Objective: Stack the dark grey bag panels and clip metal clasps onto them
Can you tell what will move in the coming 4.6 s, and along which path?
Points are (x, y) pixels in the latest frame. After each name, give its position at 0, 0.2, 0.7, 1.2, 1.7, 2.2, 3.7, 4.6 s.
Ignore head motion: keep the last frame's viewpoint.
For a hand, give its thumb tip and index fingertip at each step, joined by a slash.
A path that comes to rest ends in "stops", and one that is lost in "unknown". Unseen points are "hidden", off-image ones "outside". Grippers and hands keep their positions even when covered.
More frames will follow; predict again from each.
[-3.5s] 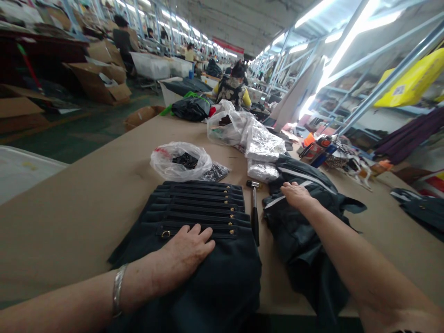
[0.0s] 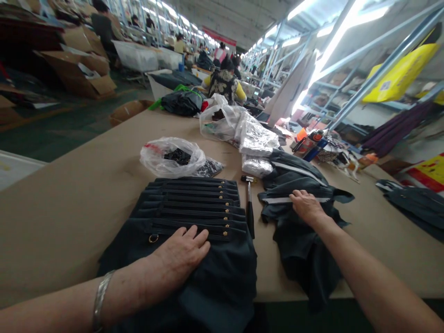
dark grey bag panel: (298, 225) (297, 217) hidden outside outside (172, 306) (224, 270) (224, 270)
dark grey bag panel: hidden hidden hidden (286, 209) (286, 209) (286, 209) (271, 172) outside
left hand: (194, 255)/(207, 249) (193, 255)/(206, 249) (250, 229)/(265, 213) (213, 306)/(214, 292) (159, 273)/(149, 264) (167, 244)/(158, 238) (229, 227)/(243, 221) (162, 308)/(163, 308)
right hand: (296, 200)/(292, 200) (302, 188)/(299, 188) (288, 185)/(275, 155) (251, 282)/(241, 251) (243, 263)/(247, 267) (233, 238)/(239, 246) (287, 164)/(276, 156) outside/(262, 326)

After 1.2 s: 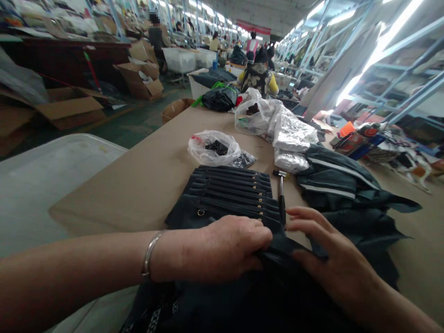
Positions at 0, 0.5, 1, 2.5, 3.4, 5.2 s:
dark grey bag panel: (264, 291) (232, 273) (223, 259) (262, 244) (262, 244) hidden
dark grey bag panel: (340, 201) (340, 201) (340, 201) (316, 162) (250, 298) (260, 250)
dark grey bag panel: hidden hidden hidden hidden (330, 197) (335, 160)
left hand: (258, 266)/(259, 256) (213, 233)/(206, 225) (211, 217)/(204, 211) (272, 207)/(285, 204) (224, 254)/(223, 255) (277, 215)/(285, 215)
right hand: (293, 256)/(282, 230) (280, 243)/(282, 249) (265, 224)/(271, 232) (335, 154)/(322, 147) (303, 303)/(301, 295) (358, 136)/(343, 133)

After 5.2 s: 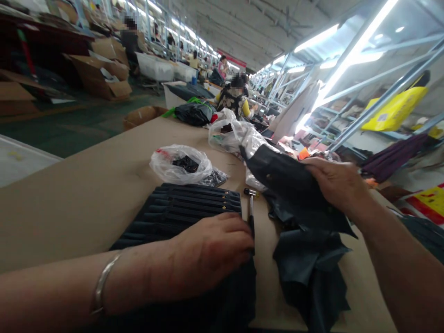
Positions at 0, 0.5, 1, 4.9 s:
dark grey bag panel: (295, 190) (263, 316) outside hidden
left hand: (243, 252)/(251, 250) (237, 250)/(235, 248) (193, 265)/(171, 277) (220, 175)/(217, 177)
right hand: (311, 169)/(300, 164) (259, 233)/(245, 208) (303, 328)/(282, 303) unknown

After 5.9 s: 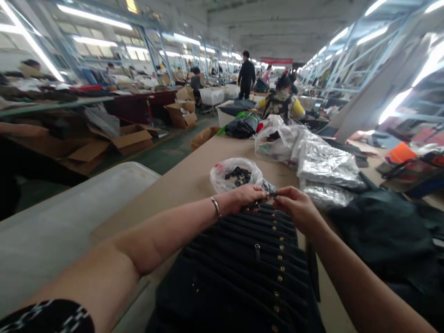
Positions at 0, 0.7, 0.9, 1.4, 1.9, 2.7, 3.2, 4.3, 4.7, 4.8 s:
handful of metal clasps: (253, 204) (255, 208) (245, 209) (252, 217) (259, 205) (266, 208) (263, 208) (256, 203) (263, 210) (263, 213)
metal clasp with dark tab: (257, 251) (257, 251) (261, 237) (269, 206) (280, 197) (277, 206) hidden hidden hidden hidden
metal clasp with dark tab: hidden hidden hidden hidden hidden hidden hidden (275, 198) (276, 205) (277, 207)
left hand: (269, 197)/(267, 200) (270, 202)/(265, 204) (260, 204)/(256, 207) (268, 209)/(263, 212) (273, 198)/(270, 202) (275, 206)/(270, 206) (275, 208)/(271, 208) (269, 198)/(269, 201) (276, 205)/(273, 208) (275, 208)/(271, 211)
right hand: (276, 198)/(279, 195) (277, 218)/(273, 216) (266, 253)/(253, 256) (272, 206)/(270, 208) (279, 197)/(279, 201) (279, 208)/(280, 210) (283, 212)/(278, 212) (277, 194)/(277, 196) (278, 203)/(280, 207) (277, 208)/(278, 211)

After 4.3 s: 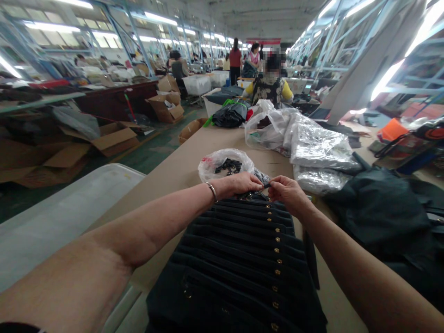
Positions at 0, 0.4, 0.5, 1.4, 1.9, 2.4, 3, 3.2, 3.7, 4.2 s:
handful of metal clasps: (248, 195) (256, 201) (256, 205) (250, 208) (252, 201) (256, 210) (259, 213) (255, 214) stops
metal clasp with dark tab: (267, 188) (269, 195) (270, 197) (266, 199) hidden hidden hidden hidden hidden hidden
metal clasp with dark tab: hidden hidden hidden hidden (260, 197) (265, 202) (275, 203) (272, 207) stops
left hand: (261, 188)/(262, 191) (269, 195)/(266, 199) (268, 198)/(265, 202) (260, 203)/(258, 206) (265, 190)/(262, 196) (273, 197)/(263, 203) (279, 208)/(267, 208) (272, 208)/(263, 211) stops
right hand: (269, 183)/(270, 185) (271, 193)/(273, 197) (271, 198)/(272, 201) (275, 207)/(272, 207) (261, 203)/(262, 202) (264, 202)/(266, 201) (276, 207)/(278, 207) (275, 210)/(273, 211) stops

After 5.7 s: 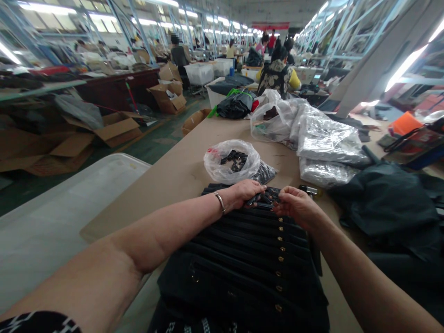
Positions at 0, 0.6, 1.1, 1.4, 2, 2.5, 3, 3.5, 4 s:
metal clasp with dark tab: hidden hidden (263, 197) (265, 191) (271, 198) (272, 205) (271, 204) hidden hidden
left hand: (267, 188)/(264, 194) (271, 206)/(268, 207) (256, 197)/(253, 199) (261, 195)/(259, 197) (271, 199)/(267, 202) (265, 205)/(262, 207) (265, 205)/(261, 208) (266, 206)/(261, 209) (274, 217)/(269, 219)
right hand: (276, 196)/(280, 197) (276, 205)/(277, 206) (270, 208)/(267, 208) (273, 200)/(271, 201) (274, 200)/(279, 200) (276, 209)/(274, 211) (279, 211)/(275, 212) (273, 202)/(268, 197) (285, 220)/(282, 222)

